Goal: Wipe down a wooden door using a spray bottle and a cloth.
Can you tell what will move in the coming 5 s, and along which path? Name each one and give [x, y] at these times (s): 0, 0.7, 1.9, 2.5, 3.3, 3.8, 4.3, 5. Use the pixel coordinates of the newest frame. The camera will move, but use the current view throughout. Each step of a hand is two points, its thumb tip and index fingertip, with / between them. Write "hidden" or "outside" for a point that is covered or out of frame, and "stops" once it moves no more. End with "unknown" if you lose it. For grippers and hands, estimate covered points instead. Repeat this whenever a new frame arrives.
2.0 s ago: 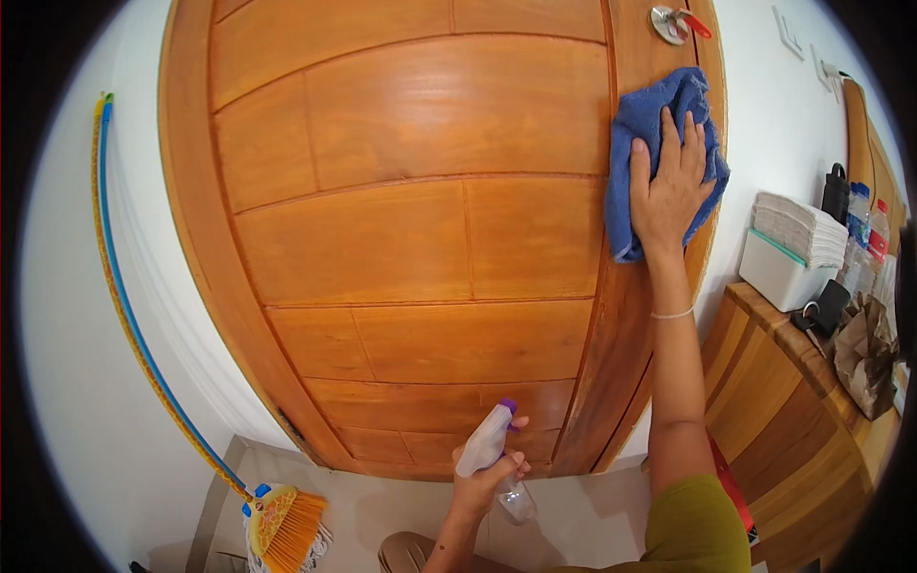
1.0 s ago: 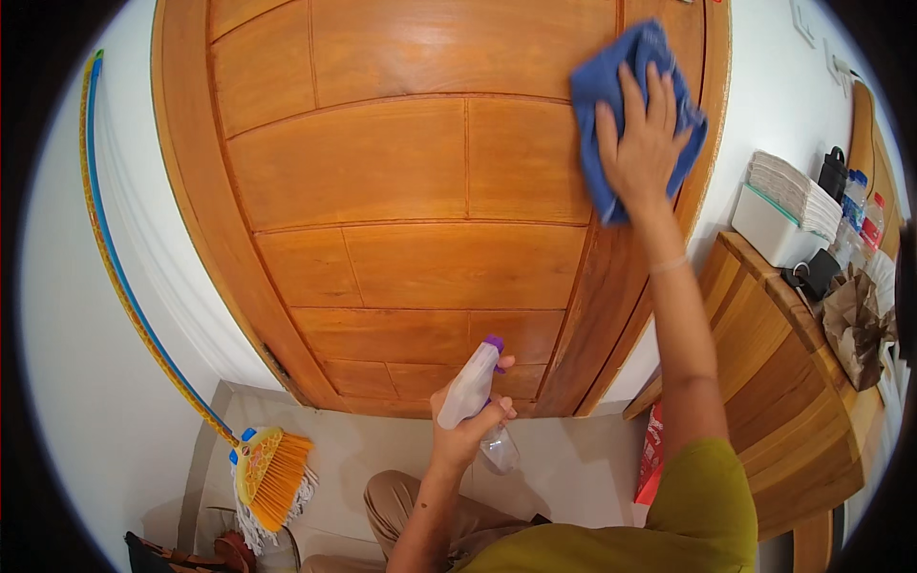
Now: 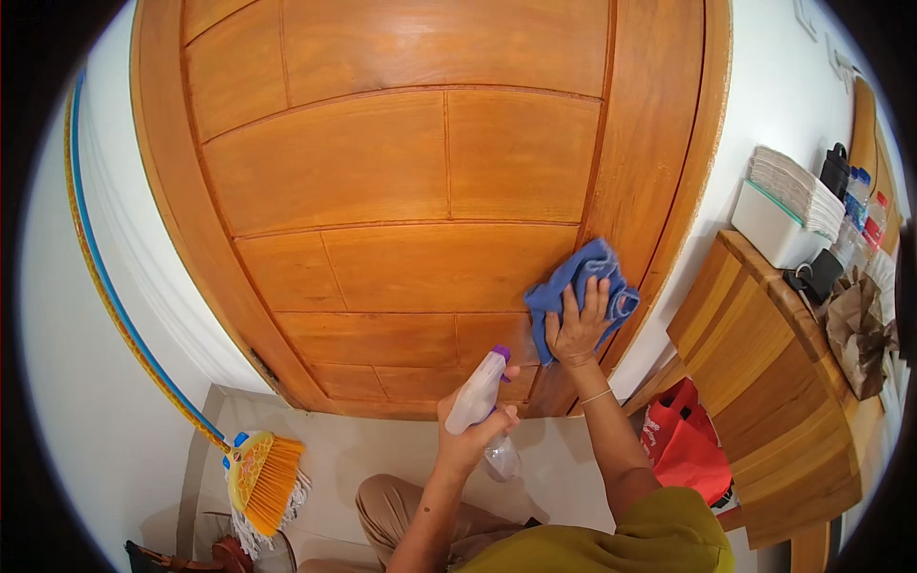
blue cloth: [582, 298] [656, 162] [575, 331] [549, 338] [499, 334] [447, 263] [435, 349] [337, 228]
clear spray bottle with purple nozzle: [484, 410] [528, 393] [500, 406] [435, 424] [400, 436] [385, 440] [377, 440] [353, 440]
left hand: [508, 411]/[498, 361] [549, 392]/[551, 358] [522, 403]/[515, 364] [449, 401]/[442, 373] [402, 412]/[397, 386] [387, 416]/[383, 393] [378, 419]/[368, 387] [349, 417]/[344, 392]
right hand: [553, 307]/[569, 281] [622, 156]/[654, 122] [543, 333]/[573, 312] [532, 345]/[531, 321] [478, 358]/[461, 342] [409, 261]/[411, 223] [438, 375]/[416, 358] [303, 229]/[293, 189]

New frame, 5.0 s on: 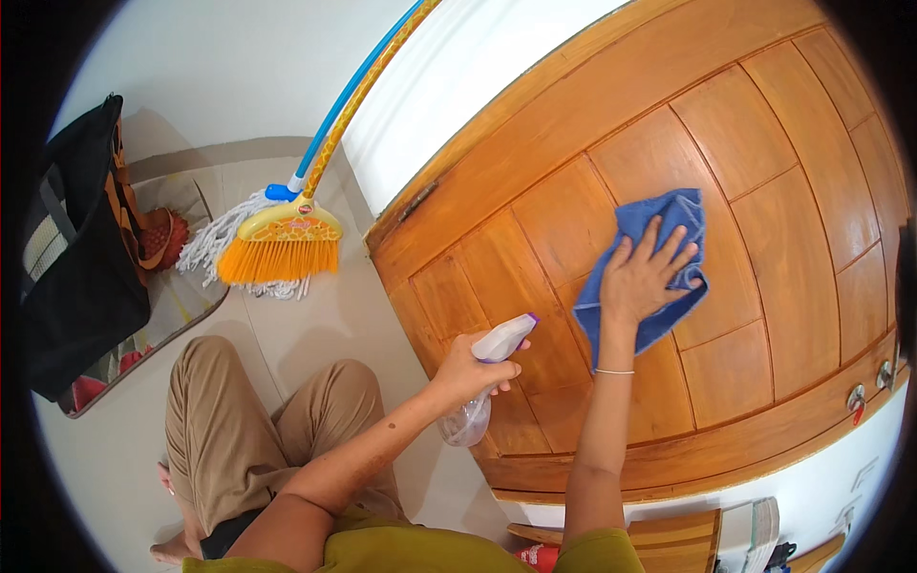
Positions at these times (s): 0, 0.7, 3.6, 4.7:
blue cloth: [645, 272] [481, 292] [453, 289] [462, 276]
clear spray bottle with purple nozzle: [483, 375] [444, 333] [430, 325] [439, 336]
left hand: [517, 367]/[524, 344] [474, 326]/[480, 306] [447, 318]/[449, 290] [458, 326]/[459, 294]
right hand: [630, 238]/[661, 220] [463, 310]/[466, 287] [424, 318]/[431, 285] [437, 289]/[445, 264]

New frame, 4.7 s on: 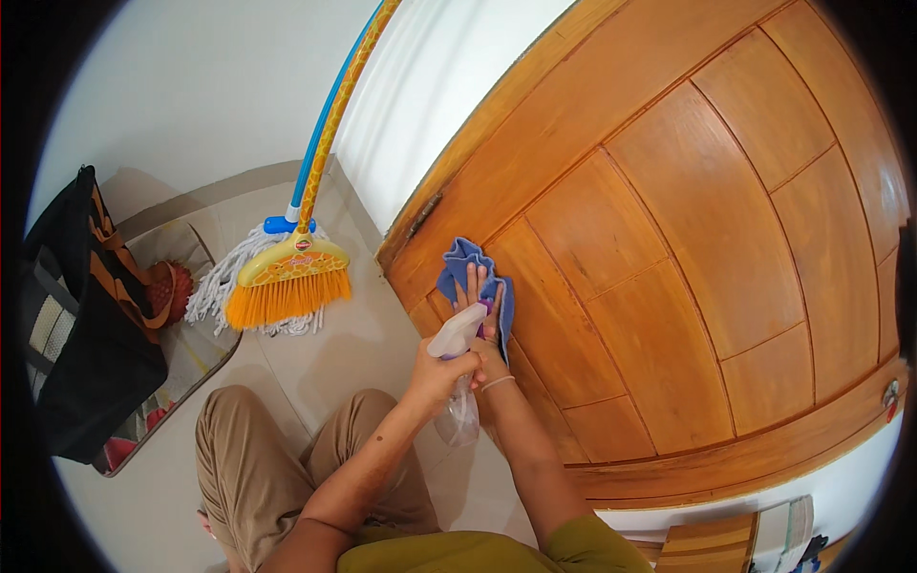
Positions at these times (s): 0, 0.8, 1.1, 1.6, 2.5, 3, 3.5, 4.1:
blue cloth: [477, 289] [617, 394] [554, 408] [637, 437] [632, 418] [576, 361] [625, 344] [480, 301]
clear spray bottle with purple nozzle: [457, 370] [506, 418] [512, 427] [519, 430] [498, 421] [499, 422] [498, 428] [468, 394]
left hand: [476, 358]/[474, 321] [535, 413]/[541, 363] [543, 420]/[549, 384] [548, 425]/[554, 389] [529, 413]/[536, 374] [531, 414]/[539, 381] [533, 417]/[541, 386] [498, 387]/[503, 352]
right hand: [452, 307]/[458, 279] [593, 383]/[612, 363] [535, 414]/[542, 396] [623, 422]/[650, 413] [612, 400]/[643, 386] [545, 363]/[569, 339] [599, 333]/[622, 303] [462, 321]/[465, 291]

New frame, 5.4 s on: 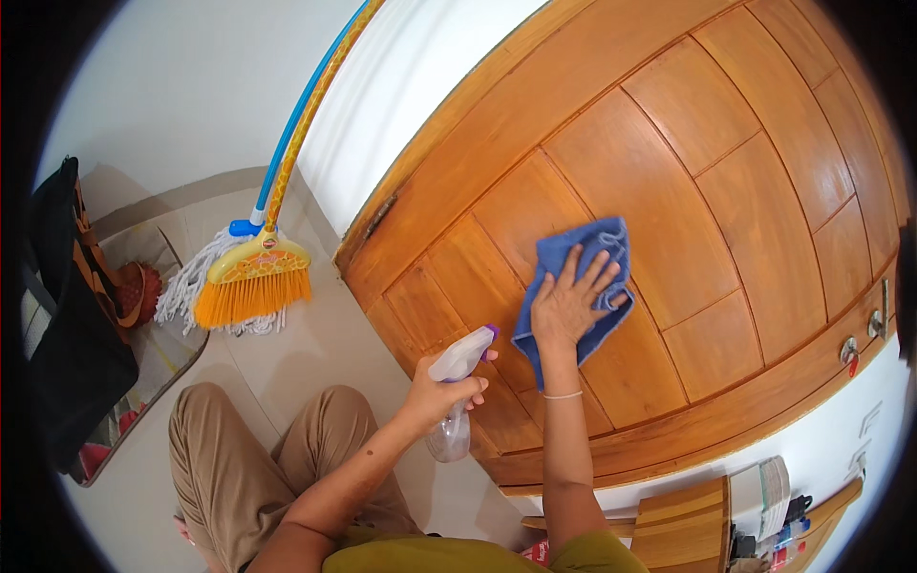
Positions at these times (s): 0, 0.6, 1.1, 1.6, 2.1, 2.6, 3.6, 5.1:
blue cloth: [576, 292] [565, 246] [707, 353] [647, 214] [550, 187] [651, 297] [611, 408] [582, 403]
clear spray bottle with purple nozzle: [454, 388] [454, 390] [478, 407] [460, 389] [448, 382] [490, 417] [502, 425] [507, 426]
left hand: [483, 380]/[487, 344] [482, 384]/[484, 337] [503, 406]/[510, 354] [481, 389]/[486, 340] [472, 381]/[472, 329] [514, 421]/[521, 368] [524, 429]/[528, 379] [526, 434]/[529, 385]
right hand: [551, 275]/[583, 248] [544, 238]/[558, 205] [704, 325]/[731, 313] [626, 188]/[655, 165] [525, 182]/[542, 154] [631, 290]/[644, 262] [594, 393]/[618, 383] [561, 389]/[584, 379]

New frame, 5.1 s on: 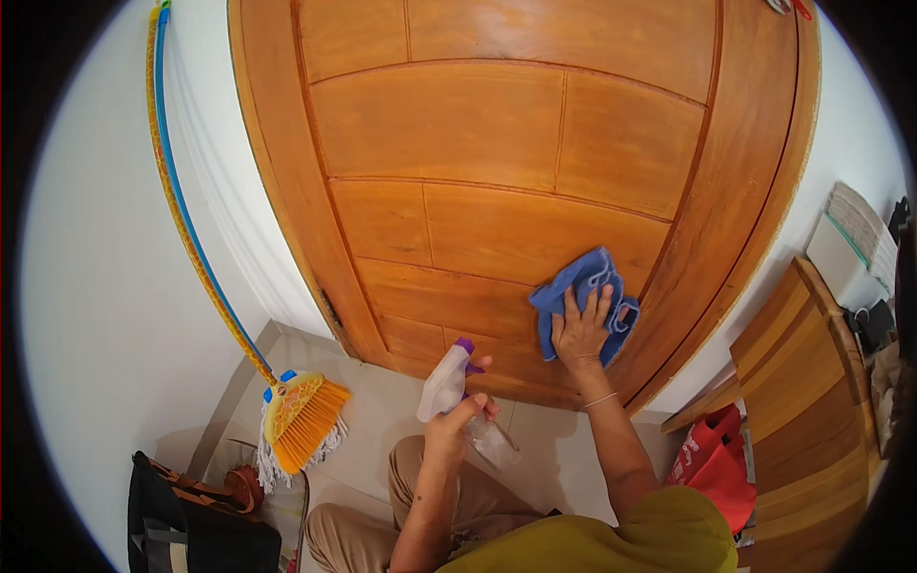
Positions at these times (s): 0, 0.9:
blue cloth: [585, 307] [565, 261]
right hand: [554, 311]/[564, 285] [541, 278]/[537, 247]

